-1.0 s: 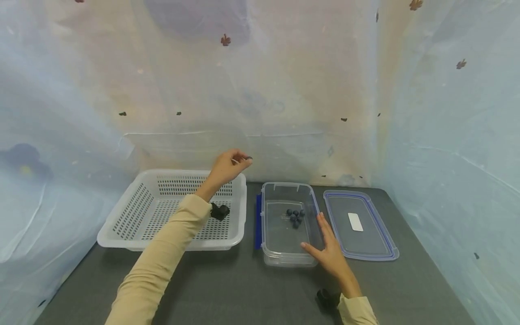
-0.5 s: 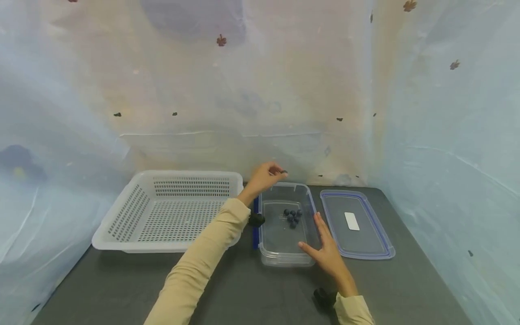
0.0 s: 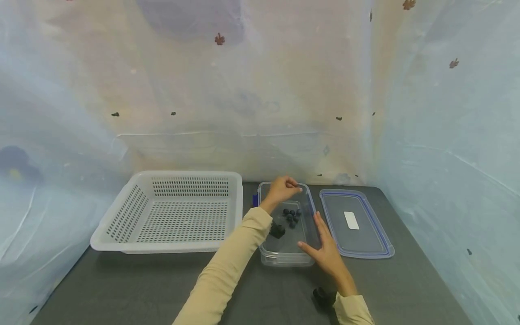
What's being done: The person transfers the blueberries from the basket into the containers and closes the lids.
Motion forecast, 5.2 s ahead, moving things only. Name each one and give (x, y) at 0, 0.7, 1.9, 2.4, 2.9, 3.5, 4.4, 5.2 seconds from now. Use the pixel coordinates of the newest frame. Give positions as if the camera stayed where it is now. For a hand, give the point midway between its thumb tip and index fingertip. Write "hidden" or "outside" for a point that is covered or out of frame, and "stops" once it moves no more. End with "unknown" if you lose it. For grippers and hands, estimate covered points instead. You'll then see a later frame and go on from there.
blueberry: (300, 187) (292, 202) (289, 206) hidden hidden hidden hidden hidden
clear plastic lid with blue seal: (356, 223) (356, 223) (356, 223) (356, 223) (356, 223) (356, 223) (362, 226) (367, 216)
left hand: (297, 189) (289, 205) (287, 206) (296, 192) (331, 187) (343, 215) (342, 233) (346, 223)

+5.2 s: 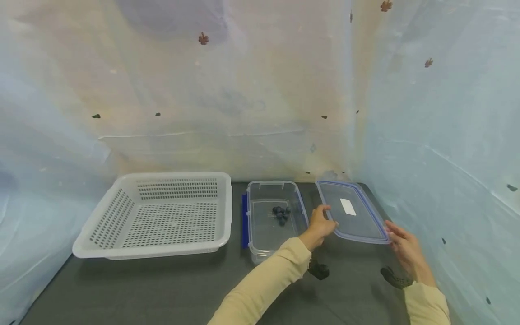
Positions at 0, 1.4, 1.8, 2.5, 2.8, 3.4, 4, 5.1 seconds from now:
clear plastic lid with blue seal: (352, 210) (295, 185) (285, 184) (295, 190) (284, 201) (278, 209) (279, 214) (280, 214)
left hand: (333, 218) (259, 189) (249, 187) (248, 188) (247, 191) (250, 199) (251, 202) (257, 228)
right hand: (381, 227) (327, 209) (319, 200) (316, 193) (307, 197) (300, 202) (299, 206) (304, 226)

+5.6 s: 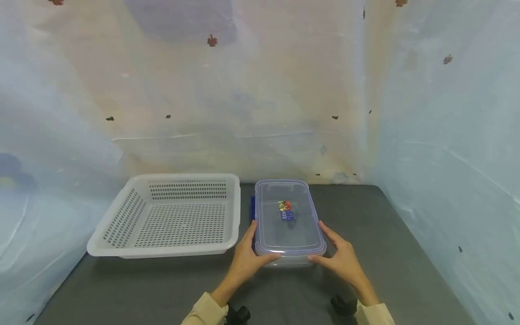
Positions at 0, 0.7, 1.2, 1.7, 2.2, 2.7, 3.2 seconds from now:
left hand: (263, 237) (260, 235) (254, 230) (257, 224) stops
right hand: (311, 241) (315, 236) (314, 229) (317, 224) stops

